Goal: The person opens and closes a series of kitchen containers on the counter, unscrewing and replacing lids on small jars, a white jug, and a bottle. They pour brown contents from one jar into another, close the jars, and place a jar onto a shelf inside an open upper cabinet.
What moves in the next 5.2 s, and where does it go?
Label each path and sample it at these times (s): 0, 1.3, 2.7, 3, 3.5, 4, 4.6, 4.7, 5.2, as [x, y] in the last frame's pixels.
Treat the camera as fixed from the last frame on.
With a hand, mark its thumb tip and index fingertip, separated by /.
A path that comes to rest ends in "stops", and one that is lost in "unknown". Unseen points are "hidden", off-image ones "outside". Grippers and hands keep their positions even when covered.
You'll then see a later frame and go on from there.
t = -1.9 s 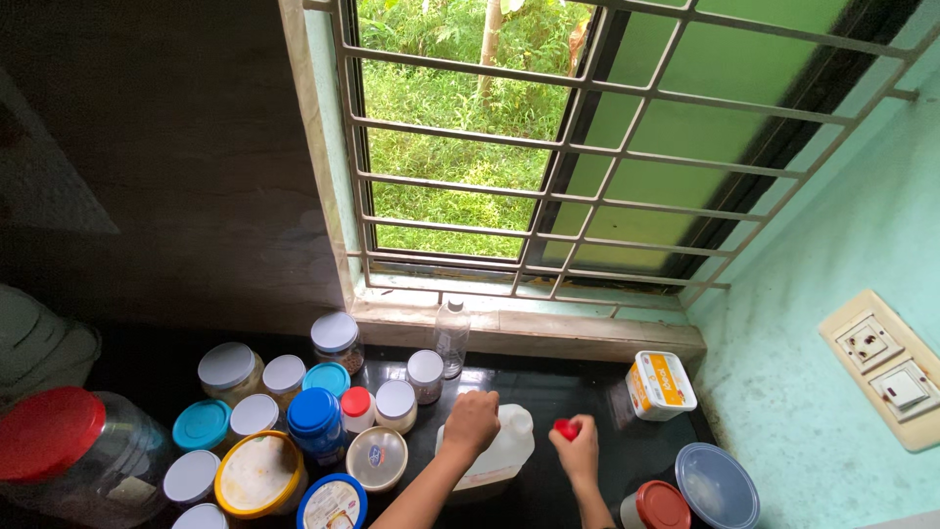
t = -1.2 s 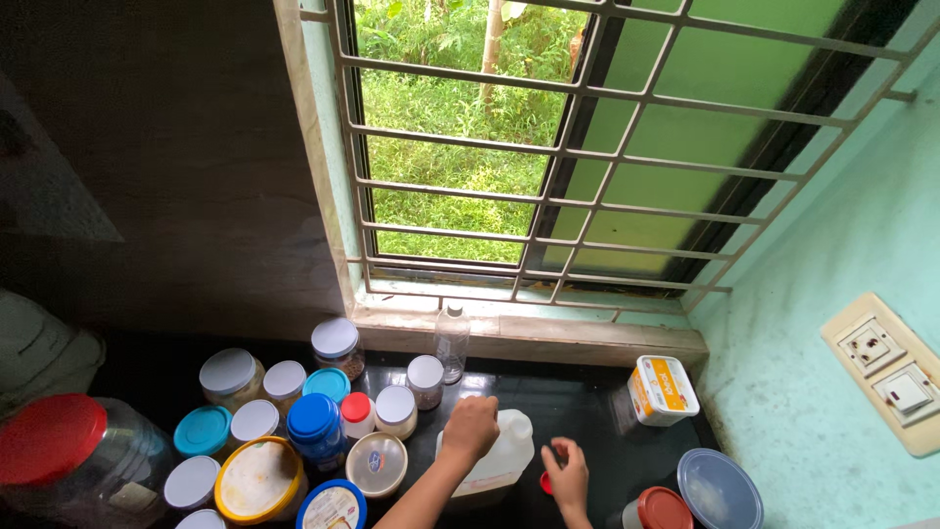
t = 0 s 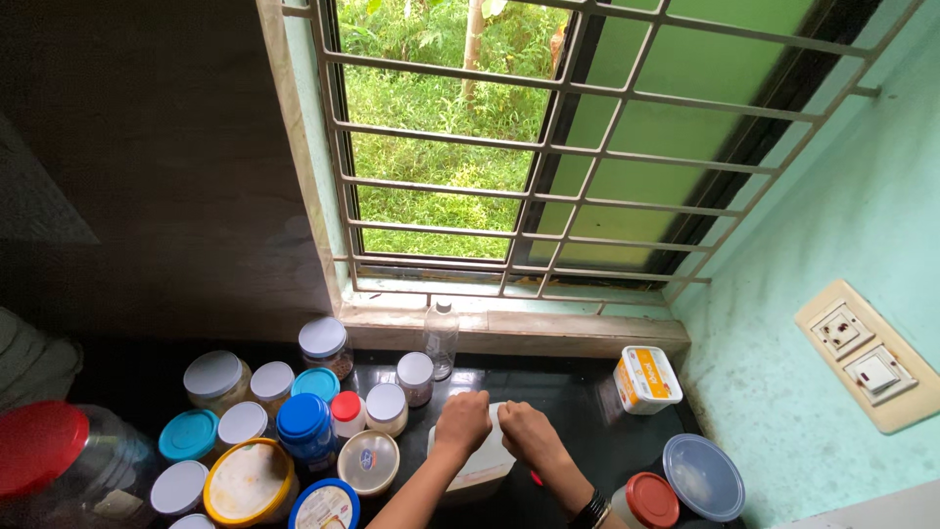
small translucent white plug: hidden hidden [550, 420] [517, 434] [512, 434] [508, 436] hidden hidden hidden
left hand: [483, 405]/[481, 410] [494, 430]/[492, 424] [493, 417]/[483, 417] stops
right hand: [510, 426]/[509, 424] [503, 421]/[504, 422] [565, 421]/[552, 424] [523, 436]/[526, 434] [511, 447]/[517, 441] [508, 455]/[513, 448] [510, 441]/[514, 437] stops

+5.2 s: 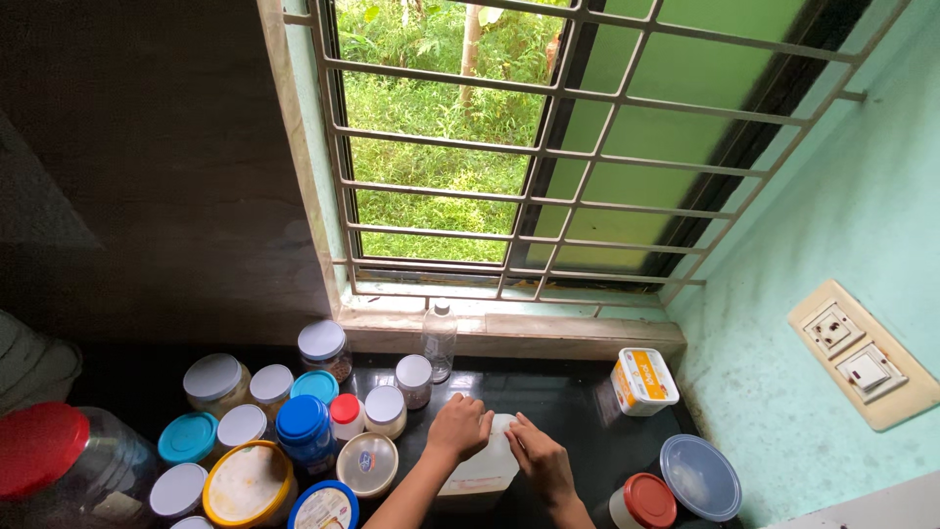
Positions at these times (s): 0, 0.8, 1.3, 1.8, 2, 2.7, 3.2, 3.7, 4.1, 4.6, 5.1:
left hand: [490, 414]/[479, 418] [496, 412]/[481, 417] [507, 425]/[481, 418] [503, 429]/[477, 420] [504, 429]/[479, 420] [501, 426]/[484, 416] [505, 427]/[484, 419] [505, 428]/[485, 418] [504, 426]/[487, 416] [495, 415]/[482, 420] [500, 419]/[481, 416]
right hand: [509, 434]/[512, 428] [503, 436]/[509, 433] [513, 400]/[518, 412] [503, 378]/[504, 394] [504, 377]/[505, 394] [504, 401]/[509, 409] [509, 436]/[509, 410] [509, 435]/[512, 410] [506, 436]/[510, 409] stops

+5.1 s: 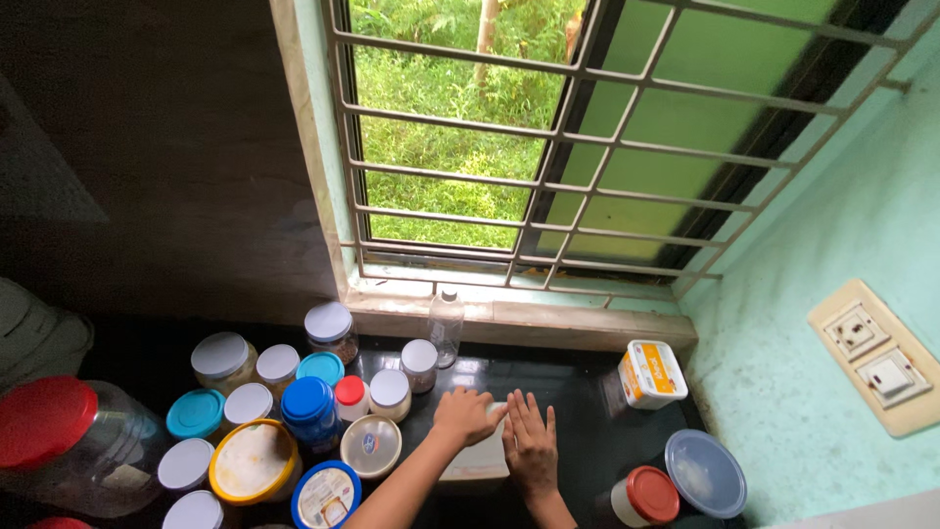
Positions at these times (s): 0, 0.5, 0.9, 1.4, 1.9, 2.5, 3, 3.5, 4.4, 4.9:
small red screw cap: hidden hidden hidden [541, 466] [536, 473] [565, 418] [523, 410] [514, 418] stops
left hand: [507, 408]/[487, 404] [513, 416]/[490, 407] [513, 412]/[490, 404] [512, 408]/[481, 410] [515, 407]/[480, 411] [513, 405]/[480, 409] [488, 400]/[480, 406] stops
right hand: [508, 427]/[512, 398] [524, 427]/[536, 395] [523, 421]/[532, 390] [528, 457]/[545, 436] [526, 491]/[532, 470] [556, 418]/[563, 403] [511, 413]/[524, 402] [505, 429]/[512, 399] [509, 408]/[514, 397] [501, 414]/[521, 402]

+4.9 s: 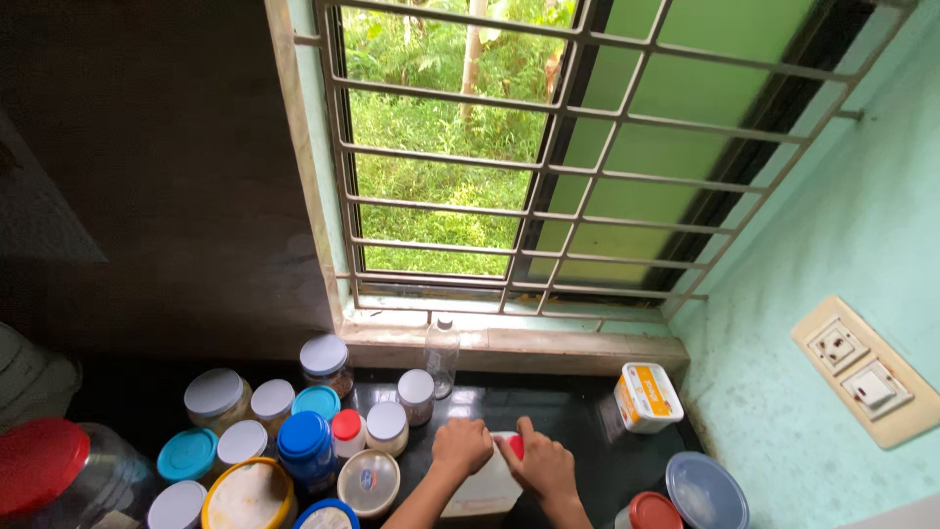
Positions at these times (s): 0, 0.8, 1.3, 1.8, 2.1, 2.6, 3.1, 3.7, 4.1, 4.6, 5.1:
white plastic jug: [485, 485] [485, 484] [484, 483] [485, 487] [486, 484] [484, 488] [484, 484] [484, 490] [486, 488] [504, 479] [533, 465]
small red screw cap: [517, 445] [518, 445] [512, 442] [513, 450] [511, 445] [509, 450] [511, 447] [513, 444] [515, 442] [532, 436] [559, 414]
left hand: [485, 429]/[477, 436] [484, 431]/[478, 438] [484, 429]/[478, 435] [484, 433]/[476, 439] [484, 429]/[477, 437] [481, 432]/[475, 440] [483, 429]/[471, 434] [483, 430]/[465, 429] [490, 432]/[469, 431] [491, 435]/[477, 432] [485, 433]/[501, 437]
right hand: [499, 440]/[519, 427] [504, 444]/[526, 441] [502, 433]/[520, 433] [502, 455]/[514, 442] [501, 437]/[513, 438] [498, 452]/[511, 443] [503, 436]/[513, 444] [509, 434]/[517, 445] [505, 432]/[522, 441] [517, 434]/[539, 419] [546, 455]/[540, 443]

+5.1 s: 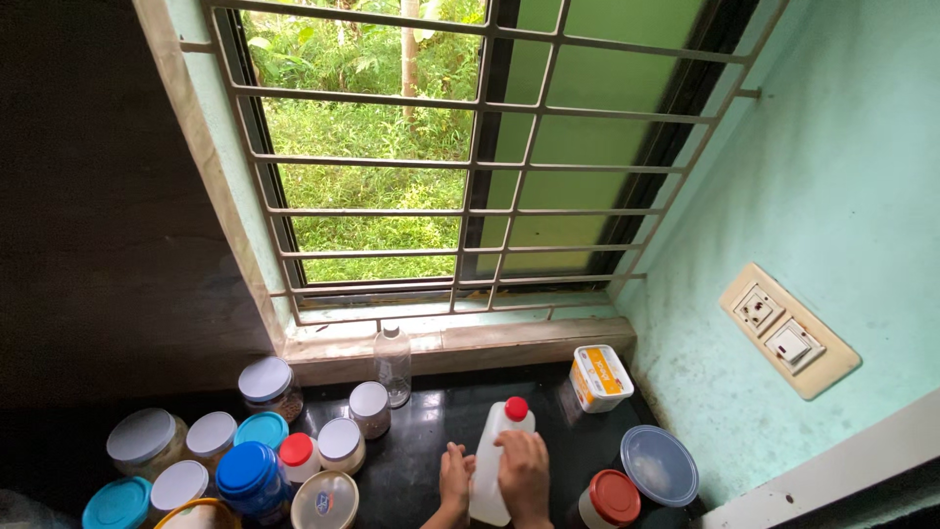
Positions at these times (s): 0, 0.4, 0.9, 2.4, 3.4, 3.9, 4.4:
white plastic jug: [495, 463] [528, 438] [562, 418] [579, 408] stops
small red screw cap: [515, 408] [546, 386] [573, 365] [584, 359] stops
small clear jar with brown contents: [373, 420] [373, 420] [373, 420] [373, 420] [379, 425] [421, 461] [435, 459]
white jar lid: [367, 398] [367, 398] [367, 398] [367, 398] [384, 414] [447, 447] [470, 445]
left hand: [448, 437]/[465, 439] [497, 447]/[514, 456] [519, 455]/[534, 474] [420, 521]/[423, 486] outside/[425, 482] [441, 523]/[386, 470] [431, 460]/[418, 430]
right hand: [506, 451]/[499, 440] [542, 425]/[536, 424] [581, 405]/[573, 403] [381, 450]/[372, 412] [382, 445]/[383, 412] [436, 449]/[452, 428] [468, 434]/[470, 427]

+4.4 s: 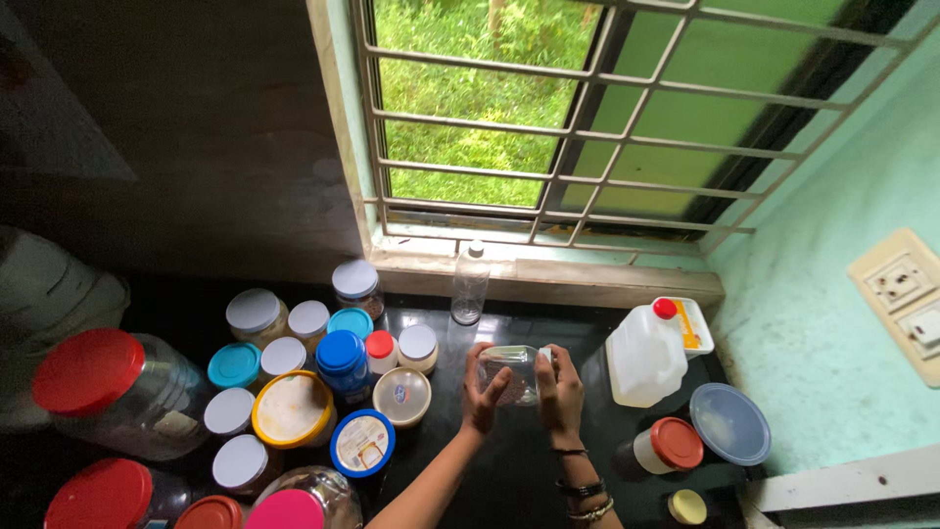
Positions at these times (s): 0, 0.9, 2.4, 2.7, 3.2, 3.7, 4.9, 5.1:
small clear jar with brown contents: [508, 375] [495, 396] [496, 392] [498, 387] [503, 383] [502, 381] [490, 406] [489, 398]
white jar lid: [548, 367] [521, 393] [515, 383] [515, 382] [543, 352] [591, 379] [506, 404] [508, 393]
left hand: [505, 375]/[492, 347] [481, 360]/[515, 374] [479, 358]/[527, 387] [478, 354]/[527, 374] [470, 353]/[517, 370] [470, 352]/[515, 367] [478, 370]/[523, 391] [468, 373]/[505, 376]
right hand: [544, 358]/[543, 352] [503, 408]/[510, 360] [497, 395]/[518, 346] [493, 402]/[513, 337] [531, 377]/[546, 321] [621, 371]/[576, 354] [486, 438]/[489, 384] [488, 404]/[510, 360]

